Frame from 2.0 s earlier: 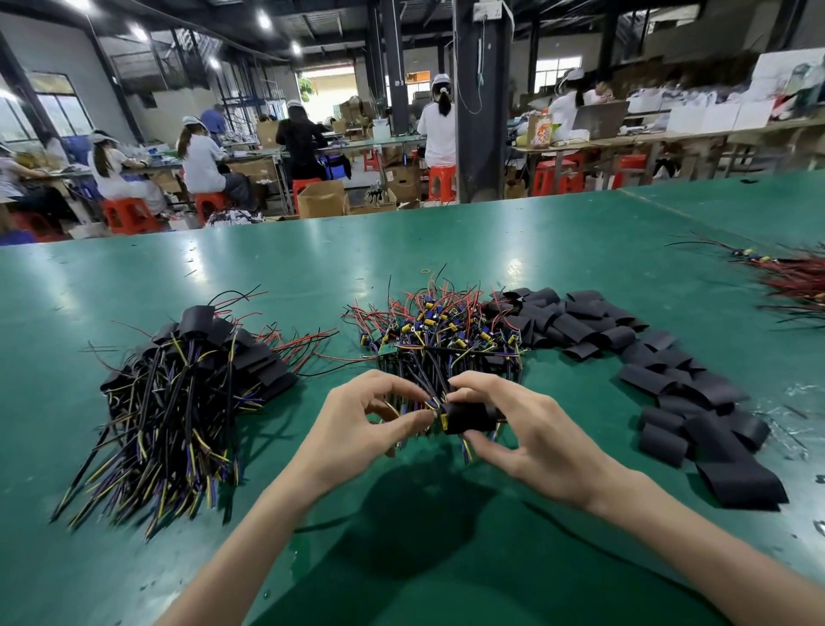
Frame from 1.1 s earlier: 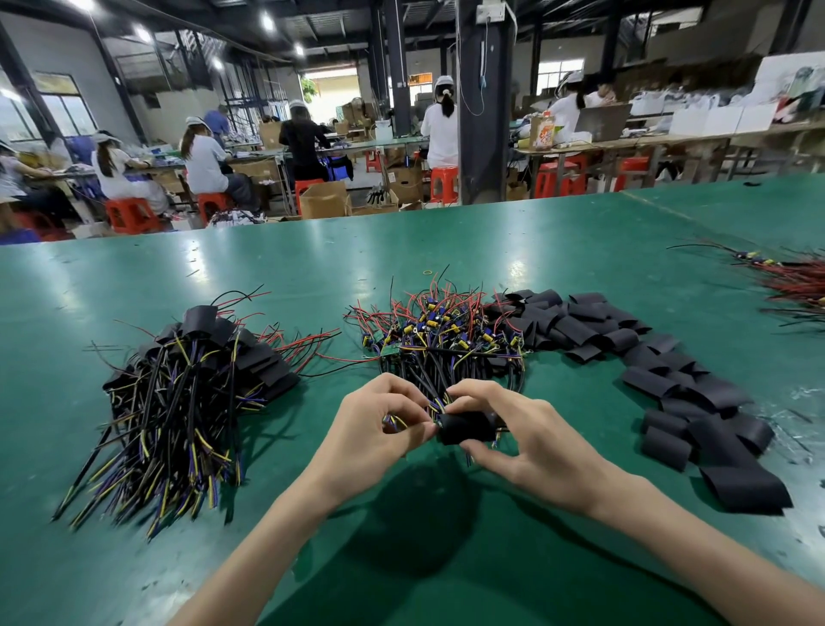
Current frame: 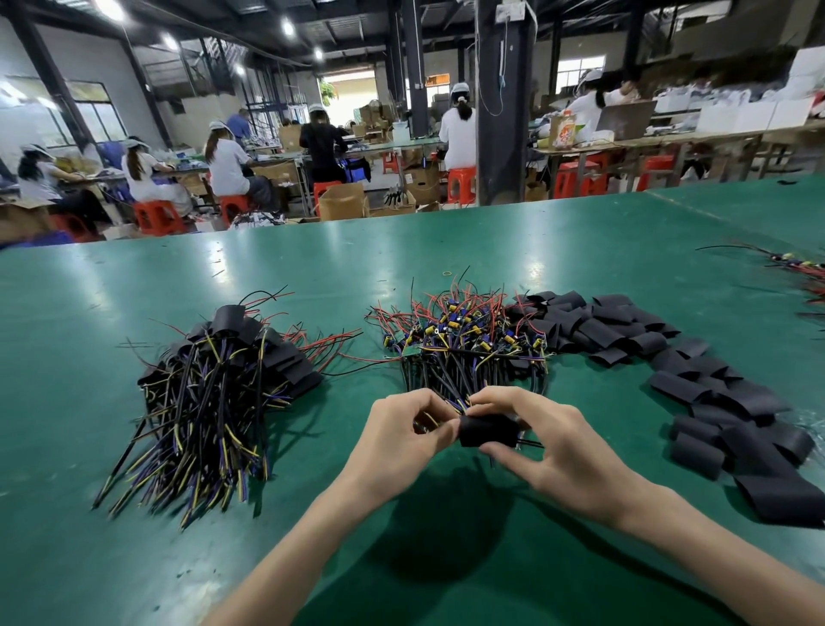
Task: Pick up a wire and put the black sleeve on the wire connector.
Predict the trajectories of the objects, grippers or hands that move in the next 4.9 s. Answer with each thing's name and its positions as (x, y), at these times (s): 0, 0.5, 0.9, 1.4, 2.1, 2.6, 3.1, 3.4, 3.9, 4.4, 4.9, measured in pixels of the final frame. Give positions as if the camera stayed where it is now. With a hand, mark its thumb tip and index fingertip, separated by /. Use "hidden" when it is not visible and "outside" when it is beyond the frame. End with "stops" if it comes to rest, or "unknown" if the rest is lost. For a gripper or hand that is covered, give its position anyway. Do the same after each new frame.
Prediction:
black sleeve: (489, 431) (211, 287) (178, 329) (180, 338) stops
black wire with connector and red leads: (432, 425) (189, 331) (179, 374) hidden hidden hidden hidden hidden hidden hidden hidden
black sleeve: hidden hidden hidden (598, 366) (592, 371) (581, 373) (559, 384) (553, 386) (539, 385) (529, 379) (508, 404)
black wire with connector and red leads: (416, 351) (416, 351) (416, 351) (418, 349) (430, 307) (396, 376) (376, 417) (379, 437) (381, 438) (378, 440) (404, 443)
left hand: (457, 423)/(457, 428) (192, 320)/(197, 304) (204, 357)/(203, 332) (391, 348)/(410, 339) (403, 289)/(397, 274) (431, 376)/(426, 377) (441, 389)/(442, 381) (438, 388)/(455, 375) (452, 377)/(464, 373) (450, 381)/(460, 381) (479, 400)/(492, 378)
right hand: (480, 446)/(469, 397) (509, 406)/(506, 359) (565, 386)/(569, 346) (594, 373)/(591, 354) (567, 374)/(590, 369) (558, 377)/(575, 366) (539, 391)/(551, 363) (533, 391)/(543, 361) (525, 402)/(527, 368) (524, 401)/(519, 369) (506, 424)/(496, 394)

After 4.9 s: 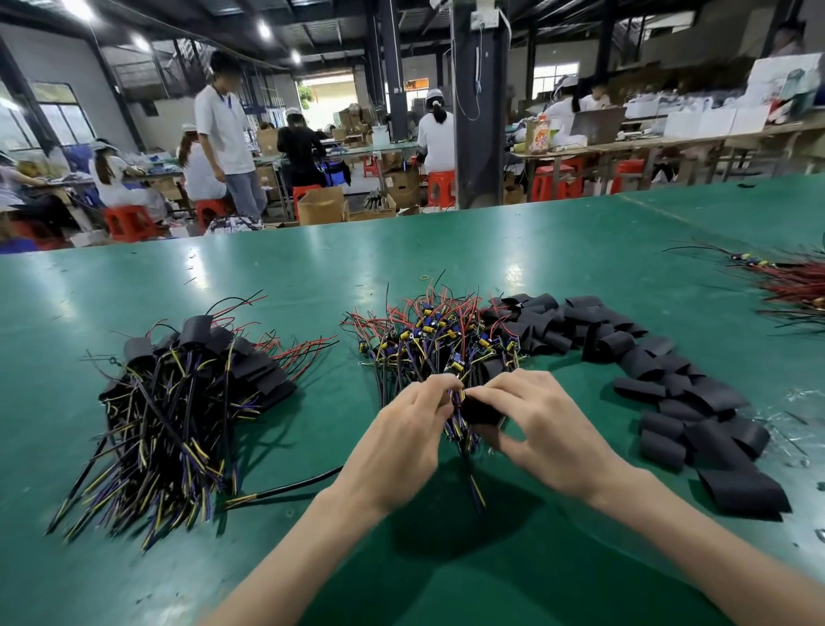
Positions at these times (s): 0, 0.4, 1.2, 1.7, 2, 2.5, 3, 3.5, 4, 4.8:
black sleeve: (481, 408) (513, 399) (508, 403) (482, 416) (476, 422) (465, 434) (208, 302) (179, 330) stops
black wire with connector and red leads: (374, 452) (393, 446) (387, 444) (391, 442) (393, 449) (396, 453) (182, 357) (171, 388) (165, 393) hidden
black wire with connector and red leads: hidden hidden hidden hidden hidden (509, 391) (509, 391) (509, 391) (513, 400) (438, 465)
left hand: (451, 405)/(463, 383) (438, 449)/(432, 415) (426, 425)/(422, 421) (439, 418)/(443, 414) (445, 426)/(449, 417) (449, 432)/(452, 416) (188, 331)/(178, 309) (199, 359)/(166, 336) (310, 363)/(302, 331) (421, 377)/(445, 391)
right hand: (479, 429)/(469, 398) (499, 405)/(501, 401) (492, 414)/(492, 390) (480, 438)/(466, 402) (476, 440)/(460, 404) (466, 446)/(450, 412) (516, 387)/(525, 337) (498, 403)/(497, 376) (528, 404)/(539, 403) (431, 505)/(438, 499)

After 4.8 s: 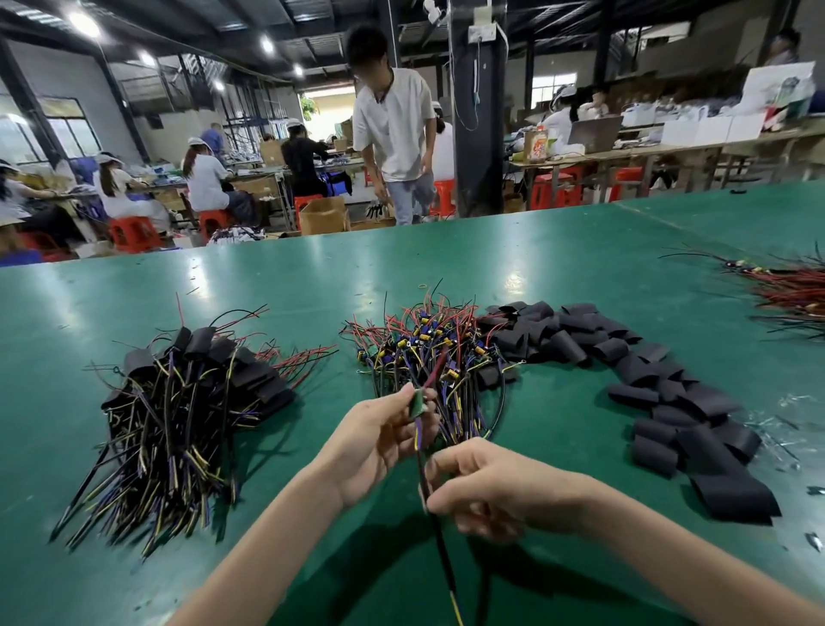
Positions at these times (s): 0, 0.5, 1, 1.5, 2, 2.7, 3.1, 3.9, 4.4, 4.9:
black sleeve: (567, 347) (567, 347) (546, 351) (540, 353) (489, 379) (450, 410) (438, 416) (454, 411) (453, 425) (441, 435)
black wire with connector and red leads: (423, 471) (335, 463) (345, 467) (346, 468) (338, 474) (350, 488) (370, 487) (363, 466) stops
left hand: (416, 385)/(440, 399) (391, 395)/(403, 416) (398, 407)/(412, 403) (397, 404)/(415, 397) (400, 404)/(417, 401) (421, 421)/(434, 372) (425, 447)/(430, 363) (422, 416)/(422, 418) (425, 432)/(426, 430) (426, 431)/(423, 440)
right hand: (424, 512)/(431, 507) (557, 357)/(566, 340) (544, 356)/(563, 361) (538, 373)/(536, 341) (497, 399)/(478, 368) (476, 430)/(451, 396) (473, 432)/(437, 407) (458, 433)/(439, 386) (451, 443)/(430, 399) (447, 452)/(425, 412)

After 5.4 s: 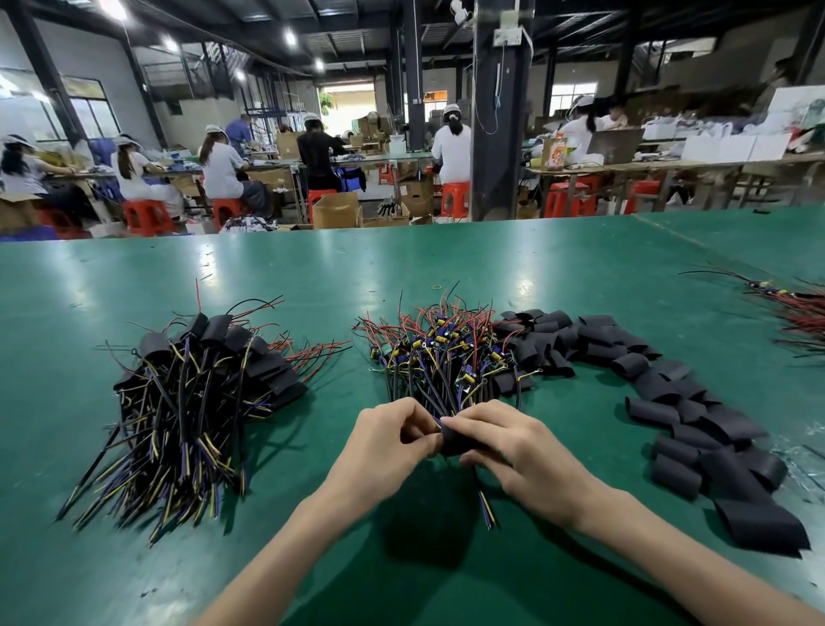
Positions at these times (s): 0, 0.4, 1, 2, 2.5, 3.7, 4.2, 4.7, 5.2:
black sleeve: (458, 439) (436, 409) (262, 337) (332, 380) stops
black wire with connector and red leads: (387, 465) (364, 447) (237, 398) (280, 433) stops
black sleeve: (511, 382) (511, 382) (511, 382) (511, 382) (511, 382) (513, 380) (506, 378) (501, 380) (461, 418)
black wire with connector and red leads: hidden hidden (512, 416) (466, 454) (397, 480) (357, 457) (359, 461) (354, 462) (380, 483)
left hand: (438, 439)/(435, 438) (410, 416)/(415, 416) (249, 396)/(249, 344) (396, 364)/(424, 382) (428, 405)/(450, 417) (413, 398)/(425, 415) (415, 402)/(425, 424) (407, 398)/(419, 418) (445, 429)/(439, 431)
right hand: (460, 453)/(441, 416) (454, 443)/(445, 389) (511, 402)/(503, 379) (457, 436)/(443, 441) (428, 490)/(399, 470) (512, 395)/(500, 372) (514, 394)/(489, 368) (510, 398)/(484, 371) (462, 429)/(452, 405)

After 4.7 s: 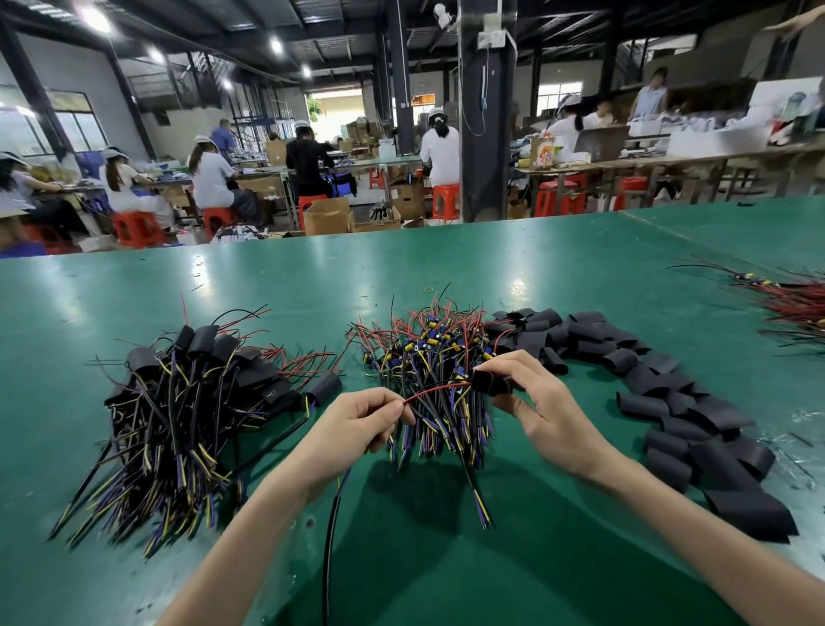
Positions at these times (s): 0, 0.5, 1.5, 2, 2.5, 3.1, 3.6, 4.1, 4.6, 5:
black sleeve: (491, 382) (453, 422) (487, 421) (473, 433) (474, 437) (417, 398) (292, 368) (292, 390) stops
black wire with connector and red leads: (348, 470) (374, 490) (392, 489) (373, 478) (368, 480) (333, 457) (278, 432) (270, 456) stops
black wire with connector and red leads: hidden hidden hidden hidden hidden hidden (465, 458) (486, 452) (378, 491) (361, 489)
left hand: (399, 403)/(412, 423) (438, 433)/(432, 435) (436, 462)/(442, 462) (439, 432)/(434, 435) (446, 445)/(438, 440) (393, 413)/(396, 409) (310, 402)/(320, 377) (365, 403)/(380, 400) (397, 399)/(414, 405) (384, 406)/(405, 402)
right hand: (501, 399)/(475, 373) (455, 433)/(444, 408) (474, 440)/(471, 389) (468, 447)/(454, 401) (466, 450)/(454, 416) (459, 444)/(457, 381) (459, 450)/(452, 409) (477, 455)/(463, 422) (417, 543)/(403, 536) (516, 403)/(514, 359)

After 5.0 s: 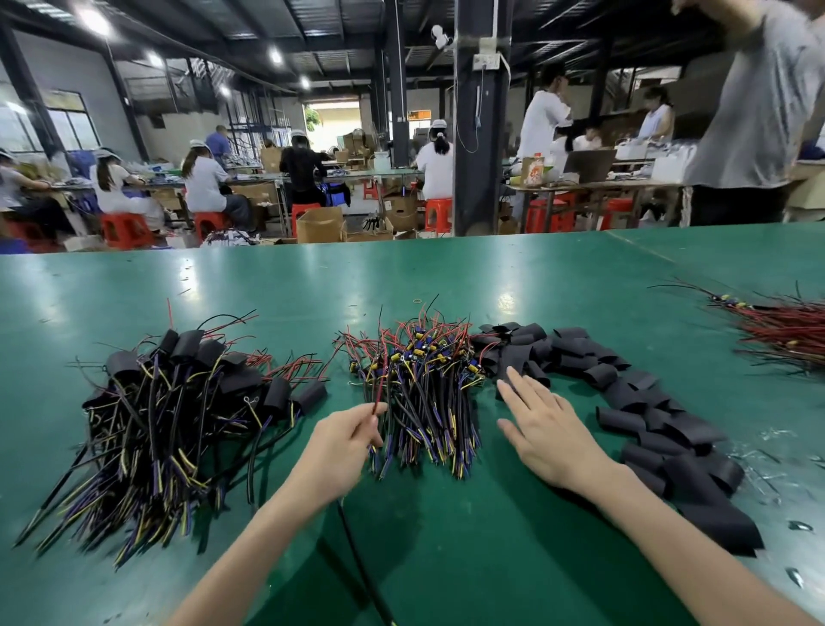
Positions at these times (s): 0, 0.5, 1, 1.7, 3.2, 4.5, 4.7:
black sleeve: (507, 391) (521, 414) (483, 401) (476, 413) (476, 418) (451, 445) (452, 446)
black wire with connector and red leads: (342, 497) (337, 500) (339, 499) (339, 504) (369, 467) stops
left hand: (369, 413)/(389, 410) (381, 413)/(396, 386) (406, 432)/(428, 416) (405, 433)/(431, 415) (419, 435)/(414, 447) (426, 442)/(420, 457) (429, 443)/(423, 456)
right hand: (498, 413)/(498, 371) (518, 412)/(508, 405) (480, 414)/(473, 376) (471, 429)/(459, 394) (476, 444)/(461, 400) (443, 464)/(433, 429) (444, 464)/(433, 429)

